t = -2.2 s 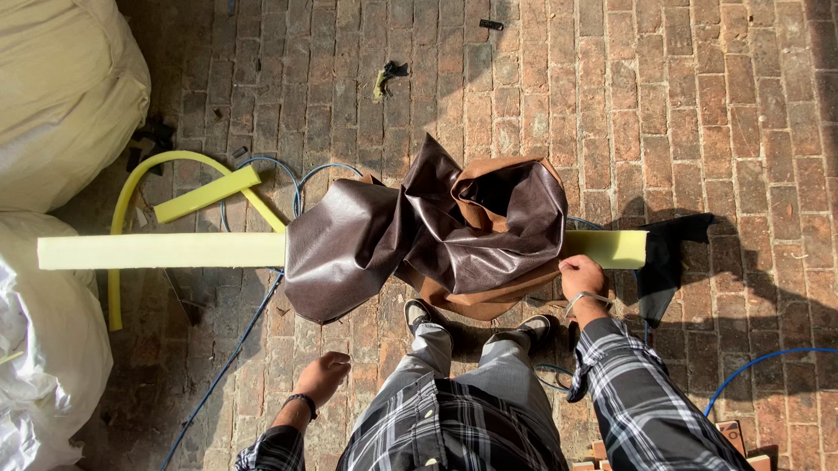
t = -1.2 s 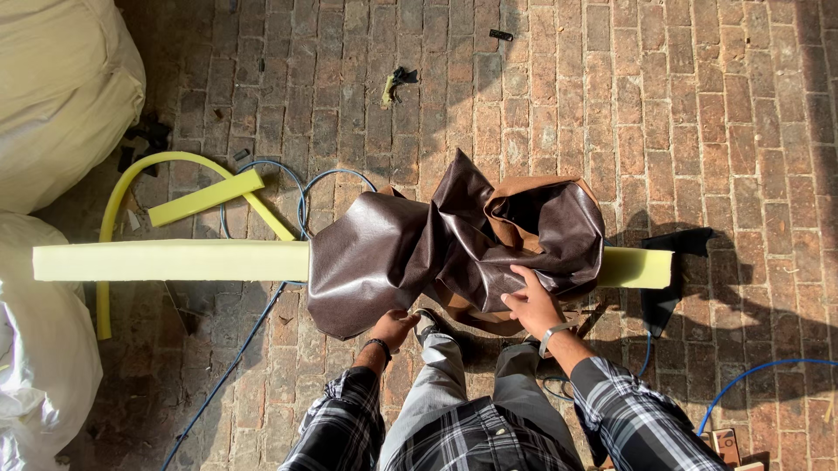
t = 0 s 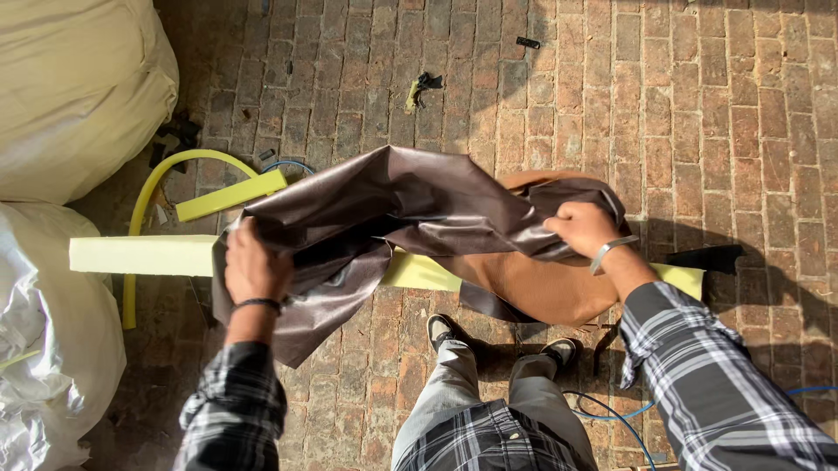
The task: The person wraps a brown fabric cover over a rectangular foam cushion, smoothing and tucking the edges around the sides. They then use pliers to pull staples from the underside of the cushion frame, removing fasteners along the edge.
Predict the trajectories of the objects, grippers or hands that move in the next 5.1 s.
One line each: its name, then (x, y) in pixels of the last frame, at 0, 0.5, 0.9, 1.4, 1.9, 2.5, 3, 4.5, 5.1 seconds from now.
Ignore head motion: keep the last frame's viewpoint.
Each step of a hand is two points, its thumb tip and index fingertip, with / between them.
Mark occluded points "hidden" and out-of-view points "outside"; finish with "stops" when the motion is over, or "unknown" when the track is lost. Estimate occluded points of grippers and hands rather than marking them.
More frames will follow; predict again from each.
brown leatherette cover: (416, 220) (390, 248) (390, 245) (439, 243) (375, 262) (379, 272) (446, 232) (409, 285) (405, 285)
left hand: (282, 254)/(247, 221) (438, 287)/(430, 274) (452, 296)/(456, 273) (433, 277)/(427, 260) (496, 261)/(492, 239) (554, 331)/(584, 309) (547, 215)/(559, 207) (666, 324)/(674, 303) (586, 337)/(589, 322)
right hand: (546, 221)/(557, 229) (527, 219)/(551, 205) (476, 194)/(490, 194) (569, 220)/(562, 226) (476, 379)/(475, 376) (545, 222)/(544, 214) (754, 168)/(749, 145) (699, 325)/(642, 314) (701, 291)/(675, 274)

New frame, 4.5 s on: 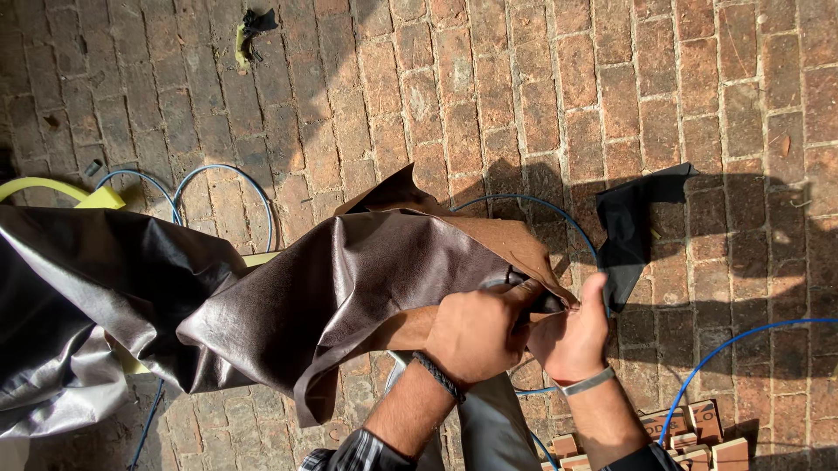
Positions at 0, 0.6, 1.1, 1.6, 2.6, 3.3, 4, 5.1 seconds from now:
brown leatherette cover: (242, 314) (252, 302) (223, 289) (237, 267) (239, 268) (243, 272) (235, 289) (231, 315)
left hand: (524, 323)/(537, 288) (458, 323)/(465, 298) (303, 274)/(318, 256) (312, 320)/(321, 299) (481, 256)/(469, 245) (527, 262)/(519, 230) (495, 305)/(486, 255) (362, 359)/(341, 299)
right hand: (588, 282)/(528, 274) (588, 242)/(558, 221) (566, 212)/(543, 213) (562, 280)/(567, 264) (532, 227)/(527, 231) (534, 233)/(537, 233) (548, 289)/(532, 291) (569, 287)/(537, 283)

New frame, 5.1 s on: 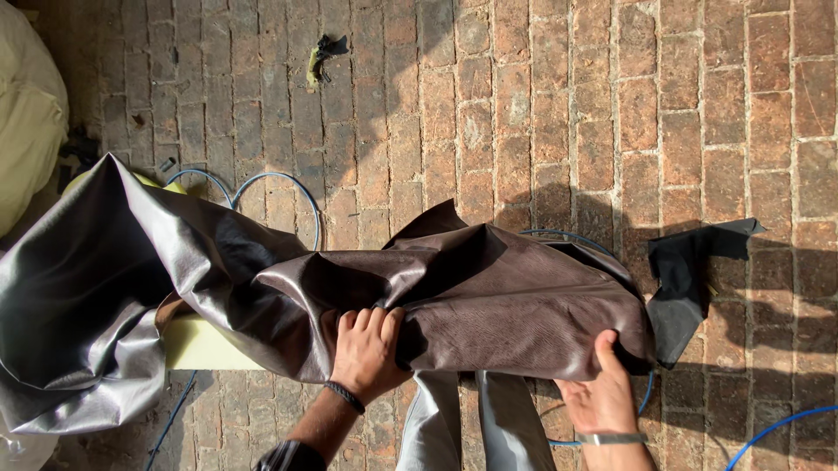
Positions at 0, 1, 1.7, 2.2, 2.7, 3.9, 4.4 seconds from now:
brown leatherette cover: (308, 301) (453, 246) (478, 199) (442, 138) (364, 121) (283, 182) (272, 198)
left hand: (408, 361)/(398, 303) (584, 267)/(593, 235) (452, 317)/(450, 308) (315, 270)/(326, 261) (79, 189)/(90, 185) (96, 213)/(106, 209) (168, 222)/(205, 233)
right hand: (612, 327)/(580, 320) (821, 251)/(802, 248) (537, 264)/(565, 209) (499, 250)/(523, 186) (525, 238)/(558, 203) (308, 245)/(295, 218) (197, 211)/(180, 208)

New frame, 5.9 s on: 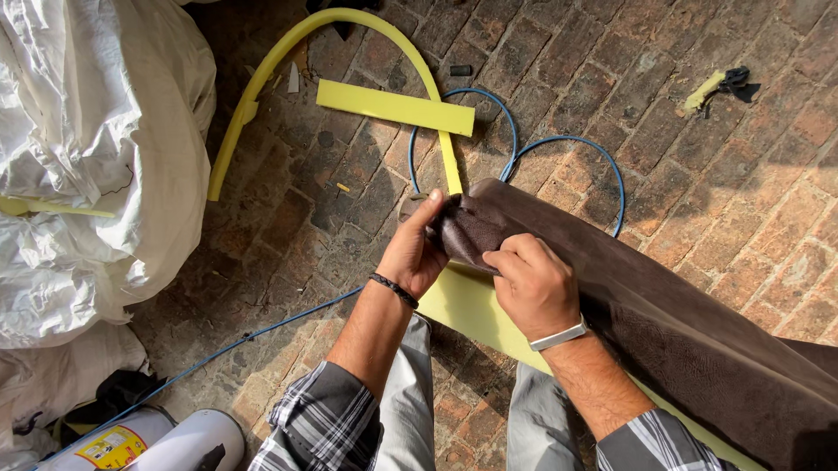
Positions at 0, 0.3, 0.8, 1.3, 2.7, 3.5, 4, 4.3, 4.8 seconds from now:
brown leatherette cover: (655, 321) (648, 313) (633, 266) (601, 225) (605, 174) (612, 179) (612, 199) (596, 202) (587, 195)
left hand: (433, 197)/(448, 203) (434, 224)/(443, 221) (393, 226)/(396, 227) (386, 222)/(393, 229) (373, 238)/(389, 249) (411, 233)/(417, 246) (421, 181)/(432, 199) (433, 212)/(417, 212) (434, 237)/(433, 244)
right hand: (502, 266)/(492, 257) (467, 307)/(463, 288) (437, 217)/(443, 203) (438, 212)/(440, 204) (424, 181)/(424, 174) (458, 177)/(459, 174) (496, 213)/(490, 195) (472, 220)/(464, 189) (470, 222)/(473, 189)

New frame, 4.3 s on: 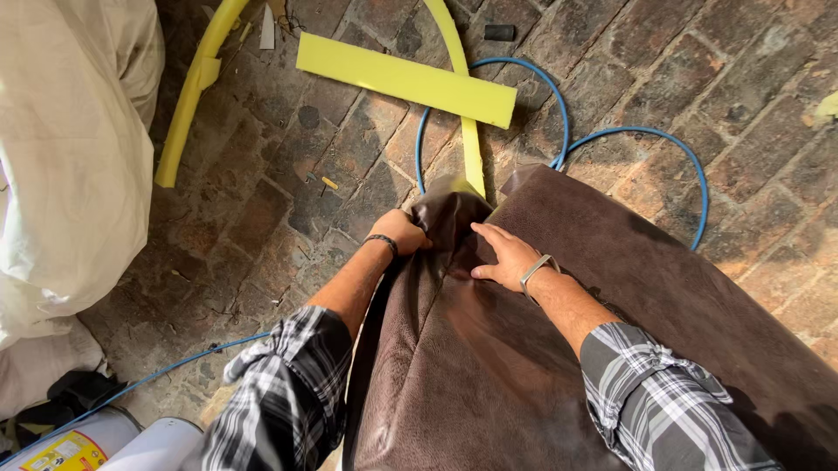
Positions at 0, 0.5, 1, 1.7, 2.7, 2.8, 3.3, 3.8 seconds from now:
brown leatherette cover: (655, 301) (644, 284) (652, 296) (674, 318) outside outside outside outside
left hand: (427, 243)/(406, 234) (419, 285)/(417, 288) (415, 283)/(410, 295) (399, 299)/(418, 316) outside outside outside outside/(235, 470)
right hand: (476, 274)/(475, 223) (473, 261)/(486, 213) (477, 244)/(489, 234) (410, 338)/(398, 342) outside outside outside outside

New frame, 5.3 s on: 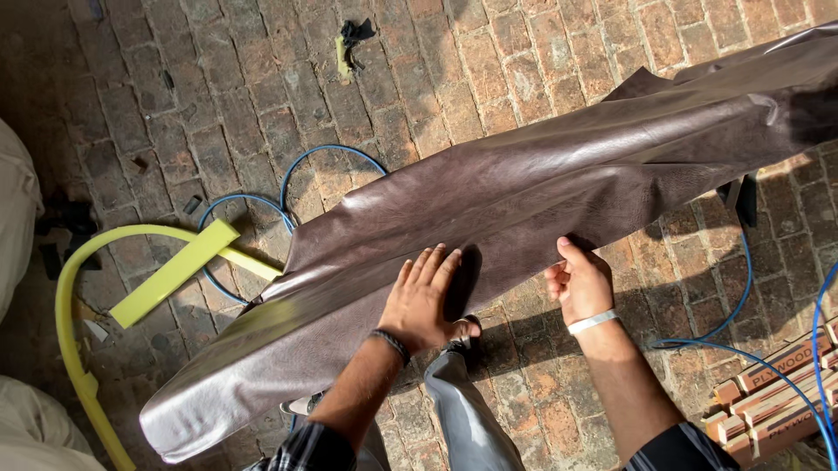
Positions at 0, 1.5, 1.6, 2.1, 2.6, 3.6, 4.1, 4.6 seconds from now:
brown leatherette cover: (504, 209) (667, 147) (657, 152) (601, 148) (584, 161) (577, 154) (594, 143) (626, 117)
left hand: (478, 313)/(455, 243) (612, 193)/(593, 186) (628, 183)/(609, 180) (639, 161)/(610, 165) (651, 151)/(615, 154) (640, 144)/(601, 152) (710, 113)/(678, 120) (734, 106)/(739, 105)
right hand: (560, 242)/(553, 244) (703, 214)/(708, 219) (744, 193)/(746, 199) outside (778, 62)/(762, 93) (666, 89)/(658, 110) (699, 69)/(692, 88) (768, 122)/(733, 125)

